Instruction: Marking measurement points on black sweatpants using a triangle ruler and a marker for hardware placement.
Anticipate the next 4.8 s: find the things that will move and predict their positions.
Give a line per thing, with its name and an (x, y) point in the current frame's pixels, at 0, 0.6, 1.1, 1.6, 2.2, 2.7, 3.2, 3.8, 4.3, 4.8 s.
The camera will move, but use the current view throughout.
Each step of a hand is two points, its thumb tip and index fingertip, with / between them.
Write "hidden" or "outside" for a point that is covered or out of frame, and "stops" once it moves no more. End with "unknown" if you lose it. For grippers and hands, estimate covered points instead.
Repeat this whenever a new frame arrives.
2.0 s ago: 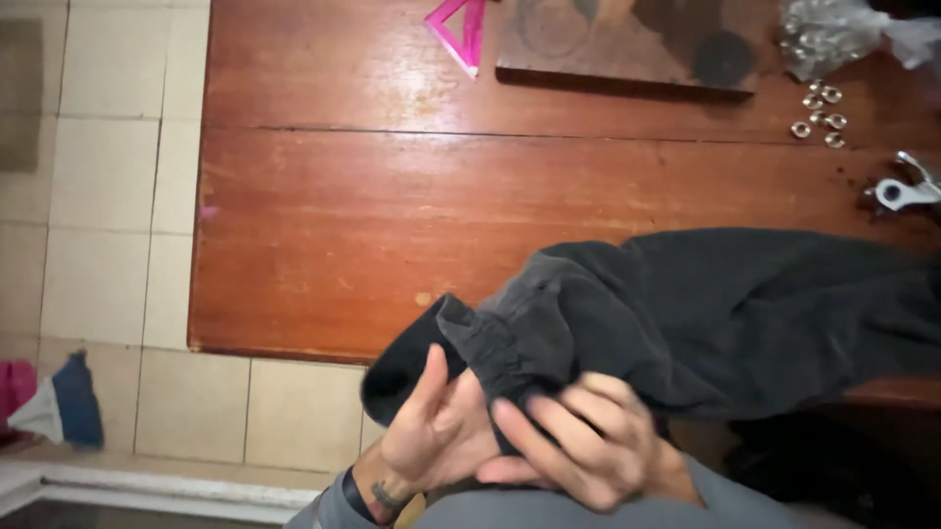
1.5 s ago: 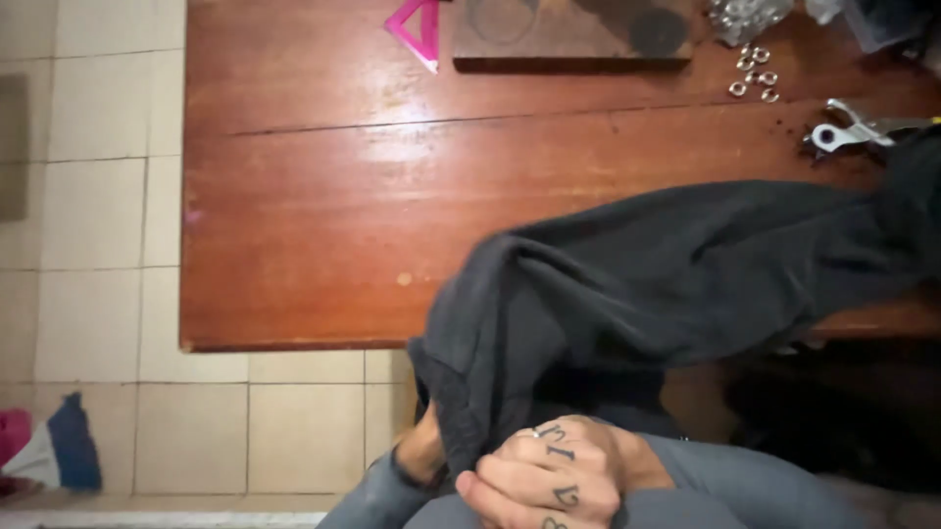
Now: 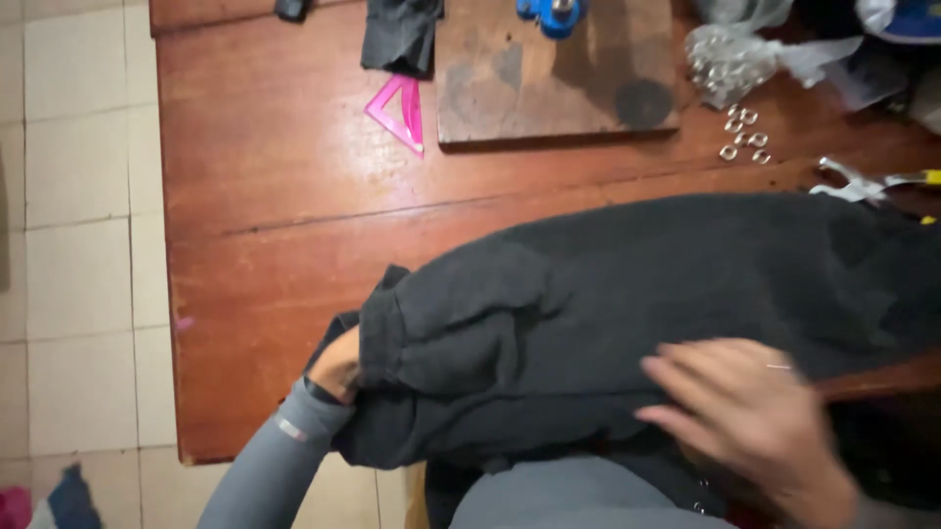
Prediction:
black sweatpants: (647, 309) (642, 299) (626, 318) (623, 309) (616, 312) (614, 307) (605, 320) (559, 348) (580, 345) (597, 343)
left hand: (411, 332)/(439, 304) (378, 287)/(418, 277) (419, 338)/(415, 304) (461, 366)/(439, 279) (422, 388)/(428, 346) (420, 337)/(421, 296) (257, 403)/(219, 380) (385, 436)/(364, 443) (434, 449)/(407, 409) (464, 454)/(448, 417)
right hand: (707, 390)/(714, 360) (649, 347)/(647, 311) (595, 364)/(590, 263) (563, 429)/(520, 355) (491, 386)/(449, 319) (500, 397)/(454, 329) (563, 399)/(548, 354) (365, 476)/(369, 451) (374, 341)/(387, 330) (393, 291)/(423, 304)

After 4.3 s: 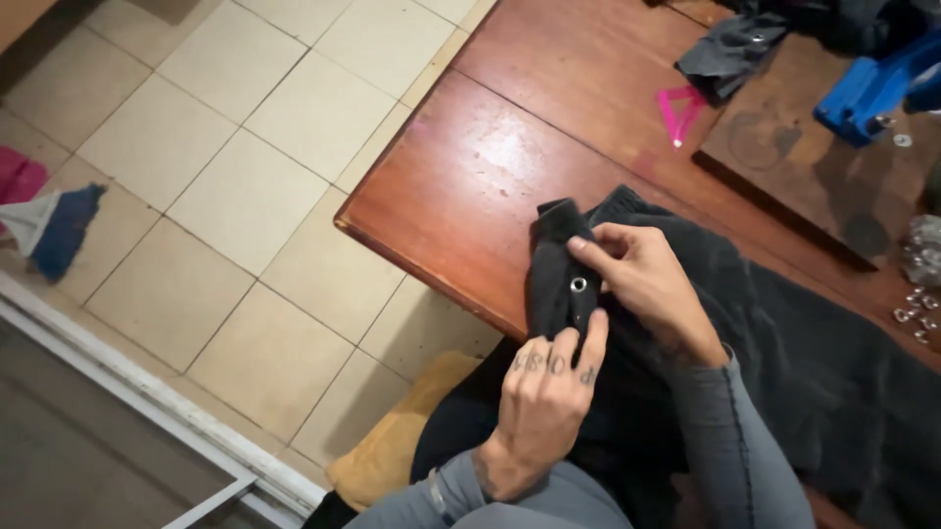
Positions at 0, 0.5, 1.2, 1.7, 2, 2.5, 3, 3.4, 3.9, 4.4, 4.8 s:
black sweatpants: (735, 375) (743, 383) (753, 368) (766, 358) (752, 351) (757, 349) (727, 343) (722, 345) (736, 351) (741, 333) (721, 328)
pink triangle ruler: (679, 112) (679, 112) (679, 112) (679, 112) (679, 112) (679, 112) (641, 147) (641, 153) (639, 148) (625, 276) (559, 323)
left hand: (582, 364)/(593, 317) (592, 386)/(608, 349) (612, 213)/(609, 189) (623, 205)/(599, 198) (609, 197)/(598, 202) (596, 199)/(589, 202) (582, 204)/(572, 210) (586, 207)/(576, 214) (593, 232)/(587, 211) (598, 223)/(593, 208) (607, 219)/(600, 211)
right hand: (574, 248)/(578, 249) (621, 223)/(635, 251) (624, 228)/(608, 242) (631, 241)/(617, 251) (635, 241)/(625, 247) (679, 203)/(684, 193) (655, 140)/(651, 111) (647, 150)/(659, 121) (650, 126)/(667, 111) (672, 270)/(674, 248) (594, 326)/(593, 339)

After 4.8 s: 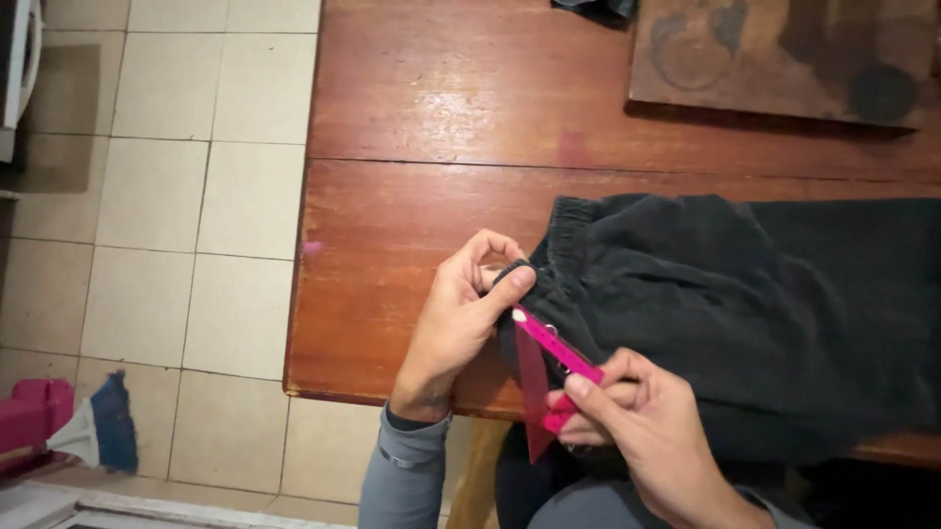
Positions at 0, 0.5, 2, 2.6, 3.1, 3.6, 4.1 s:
black sweatpants: (720, 320) (701, 324) (720, 322) stops
pink triangle ruler: (551, 379) (555, 389) (509, 372) (506, 360) stops
right hand: (581, 380)/(588, 391) (589, 399)/(601, 407) (537, 384)/(544, 387) (530, 369)/(536, 382) (531, 366)/(539, 382) stops

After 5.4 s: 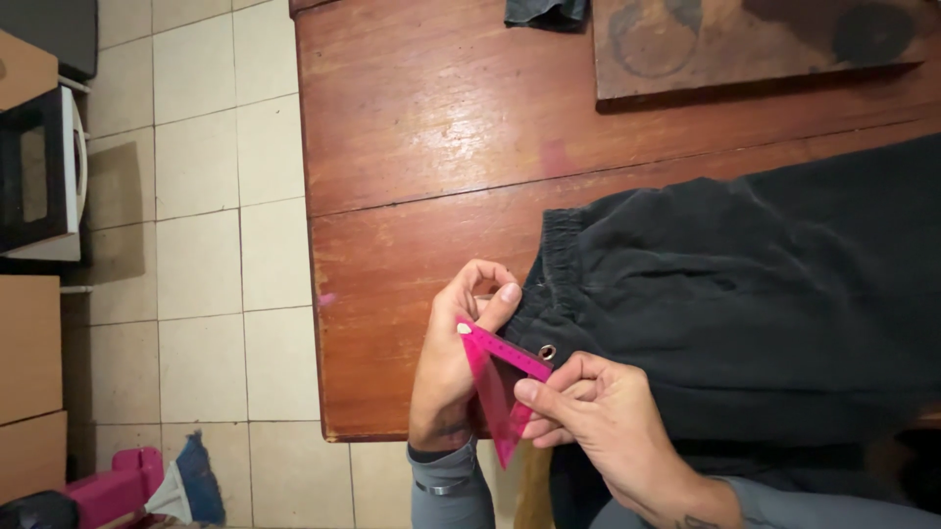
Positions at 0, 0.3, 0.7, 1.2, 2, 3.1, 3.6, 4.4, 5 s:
black sweatpants: (718, 314) (726, 315) (733, 315) (736, 315) (787, 305) (805, 322) (793, 304) (786, 314) (751, 304)
pink triangle ruler: (504, 384) (509, 383) (514, 381) (516, 384) (656, 368) (786, 240) (775, 263) (700, 326) (607, 359)
left hand: (515, 286)/(512, 287) (521, 288)/(517, 288) (525, 288)/(521, 285) (526, 292)/(523, 289) (455, 303)/(441, 286) (594, 392)/(607, 327) (602, 355)/(616, 315) (597, 354)/(590, 297) (561, 355)/(549, 342)
right hand: (529, 384)/(540, 395) (533, 384)/(544, 396) (538, 385)/(549, 397) (540, 389)/(552, 399) (695, 381)/(704, 360) (823, 227)/(820, 215) (798, 253)/(805, 239) (732, 320)/(741, 297) (659, 389)/(653, 362)

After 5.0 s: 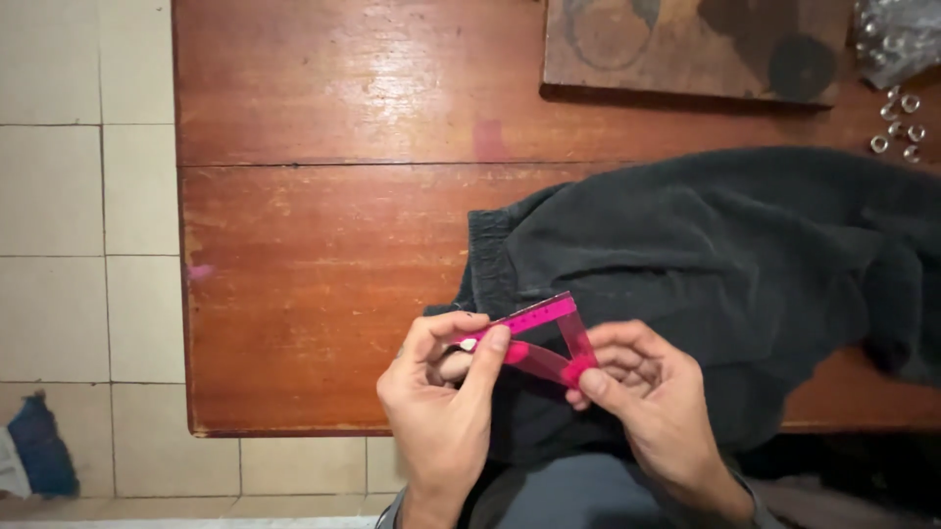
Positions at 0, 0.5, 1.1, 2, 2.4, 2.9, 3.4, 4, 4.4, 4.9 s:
pink triangle ruler: (541, 339) (546, 342) (537, 335) (538, 343) (590, 334) (554, 345) (524, 385) (527, 389) (559, 380) (561, 320)
left hand: (497, 334)/(486, 319) (525, 339)/(521, 302) (523, 338)/(515, 302) (531, 350)/(519, 327) (545, 342)/(534, 287) (522, 286)/(530, 277) (522, 347)/(526, 330) (525, 348)/(532, 338) (532, 332)/(543, 315) (535, 298)/(527, 280)
right hand: (586, 372)/(582, 344) (576, 382)/(577, 362) (553, 378)/(565, 381) (564, 404)/(577, 394) (665, 380)/(673, 335) (625, 343)/(620, 324) (585, 299)/(545, 283) (581, 323)/(552, 287) (628, 344)/(623, 310) (595, 376)/(602, 347)

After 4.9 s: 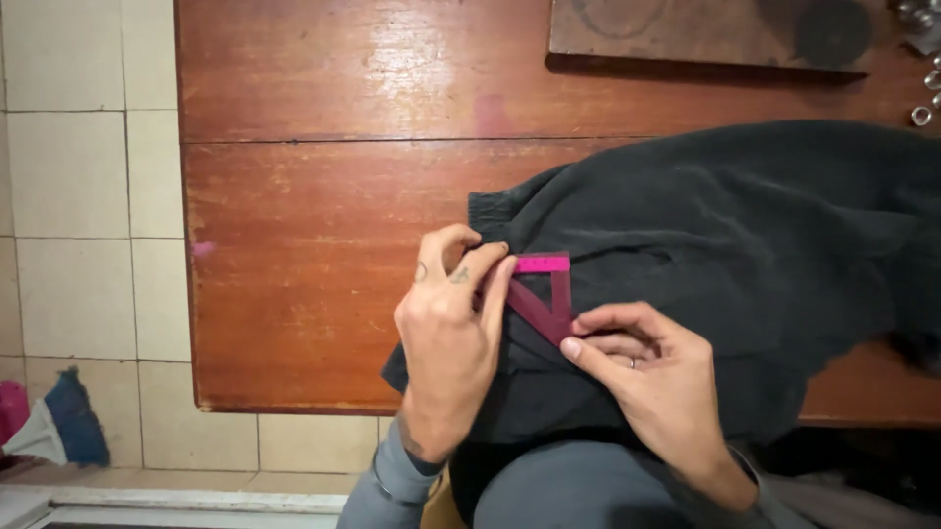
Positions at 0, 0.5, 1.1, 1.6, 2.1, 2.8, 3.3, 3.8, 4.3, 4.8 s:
pink triangle ruler: (540, 289) (539, 295) (548, 292) (577, 265) (509, 246) (532, 254) (524, 251) (519, 259) (521, 256) (541, 250)
left hand: (510, 264)/(501, 246) (527, 307)/(513, 270) (533, 318)/(514, 269) (554, 333)/(534, 312) (503, 343)/(495, 317) (493, 312)/(500, 271) (492, 319)/(491, 301) (492, 320)/(487, 306) (492, 320)/(482, 308) (492, 322)/(478, 307)
right hand: (575, 349)/(584, 320) (574, 360)/(576, 338) (602, 353)/(606, 328) (587, 210)/(601, 137) (498, 223)/(483, 179) (574, 282)/(577, 246) (569, 277)/(575, 251) (561, 283)/(571, 260) (562, 282)/(571, 256) (586, 275)/(591, 251)

